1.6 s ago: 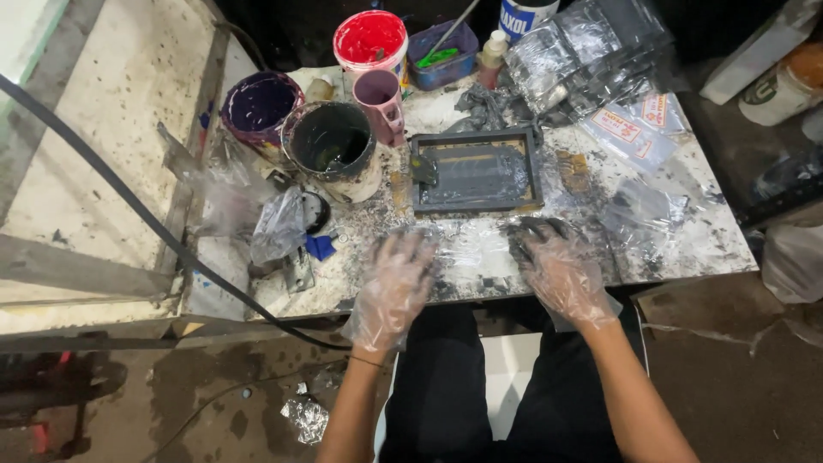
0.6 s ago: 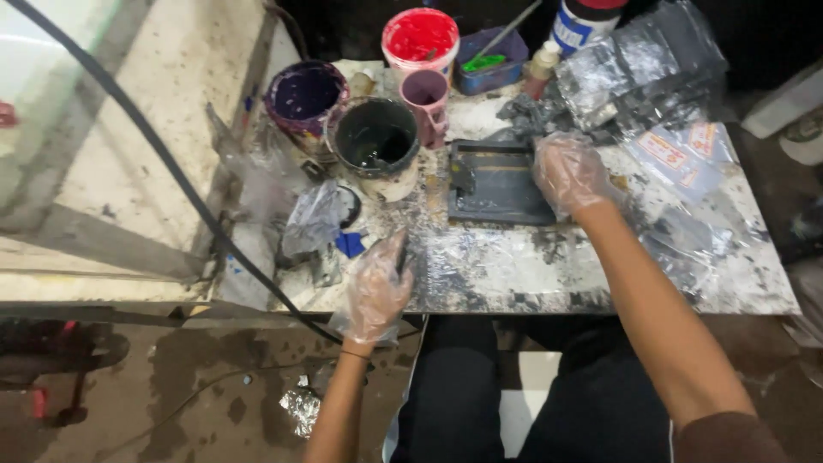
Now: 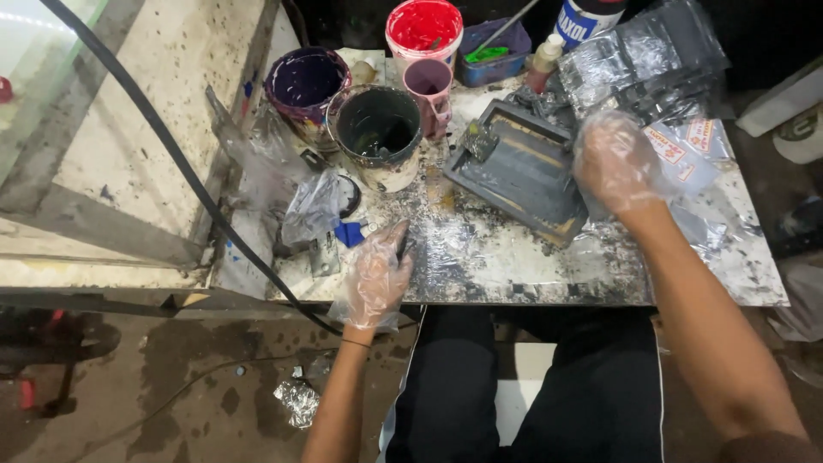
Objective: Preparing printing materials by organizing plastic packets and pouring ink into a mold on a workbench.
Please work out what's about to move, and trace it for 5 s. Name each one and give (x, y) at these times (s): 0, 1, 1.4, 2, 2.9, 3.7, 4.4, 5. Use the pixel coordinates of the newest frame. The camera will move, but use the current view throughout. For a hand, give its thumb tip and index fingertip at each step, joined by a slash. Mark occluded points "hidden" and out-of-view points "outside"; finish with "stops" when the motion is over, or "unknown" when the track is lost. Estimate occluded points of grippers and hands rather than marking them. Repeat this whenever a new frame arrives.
rectangular screen printing frame: (525, 172) (466, 255) (464, 255) (466, 266) stops
small ink-stained squeegee: (480, 140) (460, 202) (459, 202) (458, 205) (458, 205) hidden hidden hidden
colorful tub of black ink: (377, 134) (377, 134) (377, 134) (377, 134) (383, 146) (448, 190) (467, 196) (471, 183)
ink-coated stirring stick: hidden hidden hidden hidden hidden hidden (482, 213) (509, 238)
left hand: (410, 259)/(406, 230) (425, 243)/(419, 222) (423, 242)/(414, 215) (421, 238)/(412, 211) (366, 174)/(358, 171) (428, 243)/(406, 213) (437, 243)/(421, 210) (438, 240)/(426, 200)
right hand: (583, 160)/(591, 157) (513, 286)/(528, 289) (512, 287)/(530, 291) (525, 273)/(534, 268) (540, 285)/(562, 278) (498, 272)/(500, 256) (508, 266)/(507, 253) (524, 260)/(528, 252)

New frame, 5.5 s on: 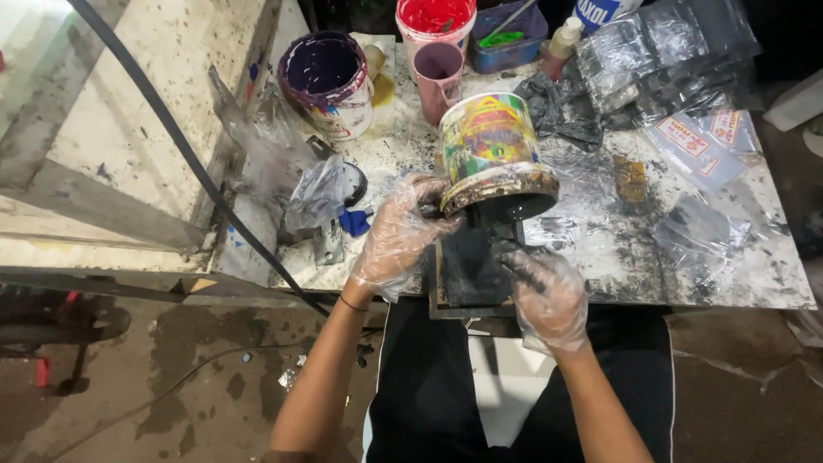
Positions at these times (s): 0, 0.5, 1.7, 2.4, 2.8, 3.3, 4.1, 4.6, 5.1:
colorful tub of black ink: (495, 157) (489, 160) (483, 148) stops
ink-coated stirring stick: (517, 257) (532, 239) (549, 229) (539, 230) stops
left hand: (463, 224)/(449, 187) (459, 221)/(449, 188) (457, 210)/(445, 178) (453, 204)/(440, 172) (460, 209)/(447, 176) stops
right hand: (523, 274)/(517, 264) (544, 259)/(545, 245) (570, 249)/(578, 247) (583, 248)/(594, 252) (579, 254)/(596, 255) (579, 254)/(592, 251) stops

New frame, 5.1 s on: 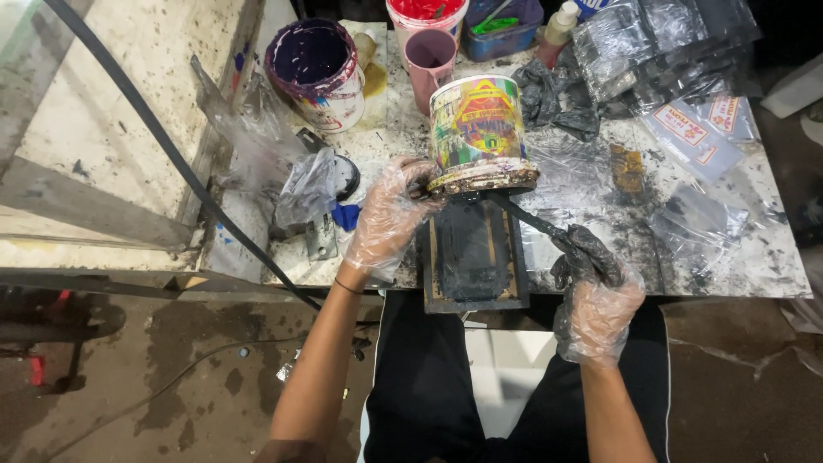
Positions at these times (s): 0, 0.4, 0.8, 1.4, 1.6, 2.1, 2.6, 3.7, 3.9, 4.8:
colorful tub of black ink: (481, 136) (480, 136) (480, 136) (479, 136) (480, 136) (480, 136) (477, 135) (476, 128) (477, 125) (450, 113)
ink-coated stirring stick: (535, 221) (534, 221) (534, 222) (533, 221) (534, 221) (533, 221) (531, 221) (538, 210) (540, 207) (557, 111)
left hand: (452, 205)/(440, 169) (450, 203)/(437, 167) (451, 201)/(438, 168) (449, 201)/(437, 167) (448, 203)/(436, 168) (450, 202)/(437, 167) (449, 198)/(435, 165) (461, 155)/(441, 137) (453, 153)/(435, 133) (416, 132)/(395, 118)
right hand: (574, 246)/(584, 241) (573, 240)/(582, 234) (570, 241)/(580, 235) (574, 247)/(584, 238) (574, 243)/(584, 239) (570, 238)/(579, 236) (572, 243)/(579, 238) (568, 251)/(585, 250) (570, 256)/(585, 253) (547, 160)/(534, 115)

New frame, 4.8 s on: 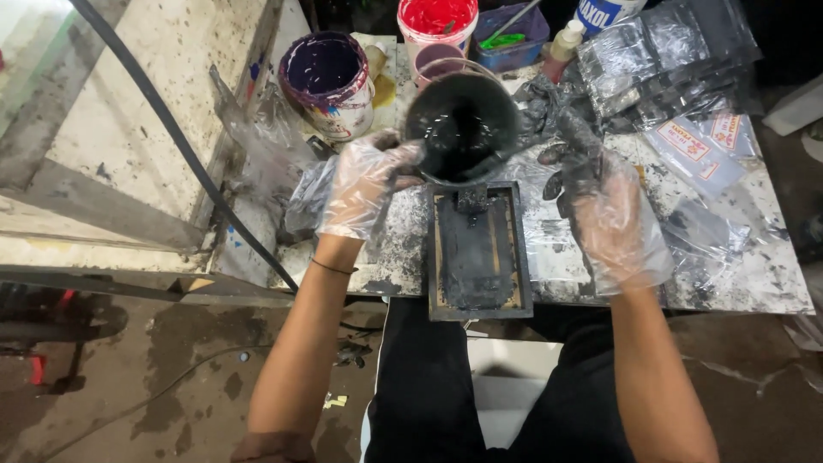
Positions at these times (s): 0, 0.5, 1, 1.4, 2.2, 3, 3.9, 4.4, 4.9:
small ink-stained squeegee: (472, 197) (470, 193) (475, 197) (472, 215) (468, 242) (477, 277) (475, 264) (498, 273) (473, 226)
colorful tub of black ink: (460, 126) (401, 122) stops
ink-coated stirring stick: (568, 129) (439, 104) stops
left hand: (427, 144)/(407, 129) (376, 133)/(366, 129) (362, 179)/(345, 169) (444, 231)/(443, 194) (445, 231)/(447, 186) (440, 229)/(444, 194) (438, 229)/(443, 200) (443, 226)/(446, 188) (441, 227)/(445, 189)
right hand: (557, 175)/(544, 130) (489, 198)/(485, 172) (488, 207)/(487, 187) (495, 222)/(492, 214) (499, 255)/(484, 247) (508, 288)/(495, 282) (503, 288)/(490, 270) (511, 283)/(506, 269) (491, 232)/(497, 231)

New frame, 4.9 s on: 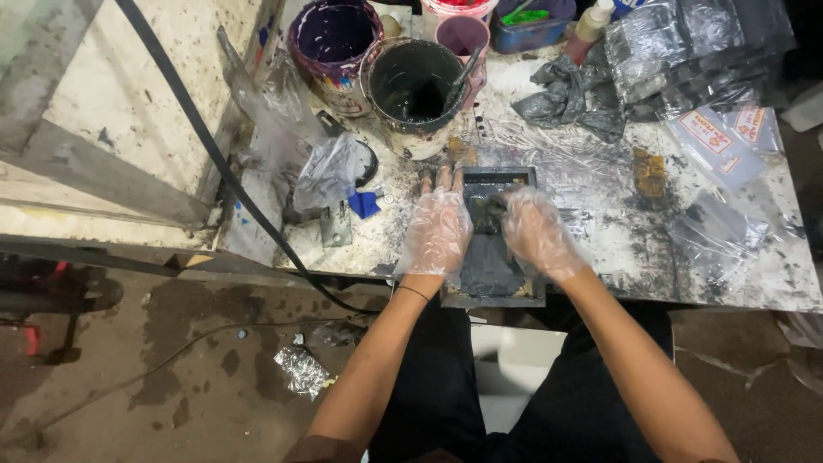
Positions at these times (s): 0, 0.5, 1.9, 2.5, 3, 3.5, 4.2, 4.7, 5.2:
small ink-stained squeegee: (486, 212) (484, 193) (487, 181) stops
left hand: (456, 213)/(462, 173) (459, 211)/(467, 172) (453, 219)/(457, 188) (448, 222)/(458, 191) (450, 213)/(456, 174) (450, 211)/(458, 174) (457, 208)/(464, 179) (453, 208)/(460, 177) (451, 203)/(457, 175)
right hand: (503, 220)/(509, 218) (505, 198)/(511, 193) (512, 327)/(504, 301) (513, 317)/(504, 305) (513, 317)/(504, 310) (512, 317)/(502, 309) (512, 307)/(530, 280) (508, 312)/(529, 278) (505, 307)/(535, 268)

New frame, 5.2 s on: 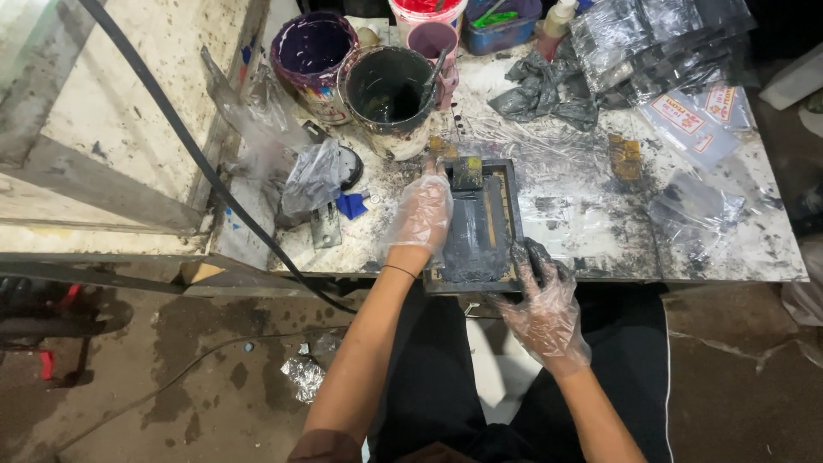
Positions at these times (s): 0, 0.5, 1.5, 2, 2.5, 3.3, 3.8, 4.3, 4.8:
rectangular screen printing frame: (473, 225) (472, 223) (548, 186) (530, 215) (529, 239) stops
small ink-stained squeegee: (467, 172) (467, 172) (532, 144) (520, 165) (520, 182) (519, 184) (523, 178) (520, 191) (520, 245)
left hand: (434, 198)/(438, 170) (440, 188)/(439, 178) (448, 197)/(449, 176) (434, 243)/(437, 211) (433, 237)/(435, 201) (432, 236)/(434, 200) (458, 275)/(455, 224) (477, 240)/(473, 209) (474, 245)/(473, 216)
right hand: (490, 292)/(514, 250) (498, 294)/(528, 256) (610, 247)/(613, 226) (588, 283)/(586, 261) (577, 311)/(575, 294) (566, 313)/(602, 299) (528, 193)/(520, 160) (542, 196)/(524, 184) (556, 257)/(538, 240)

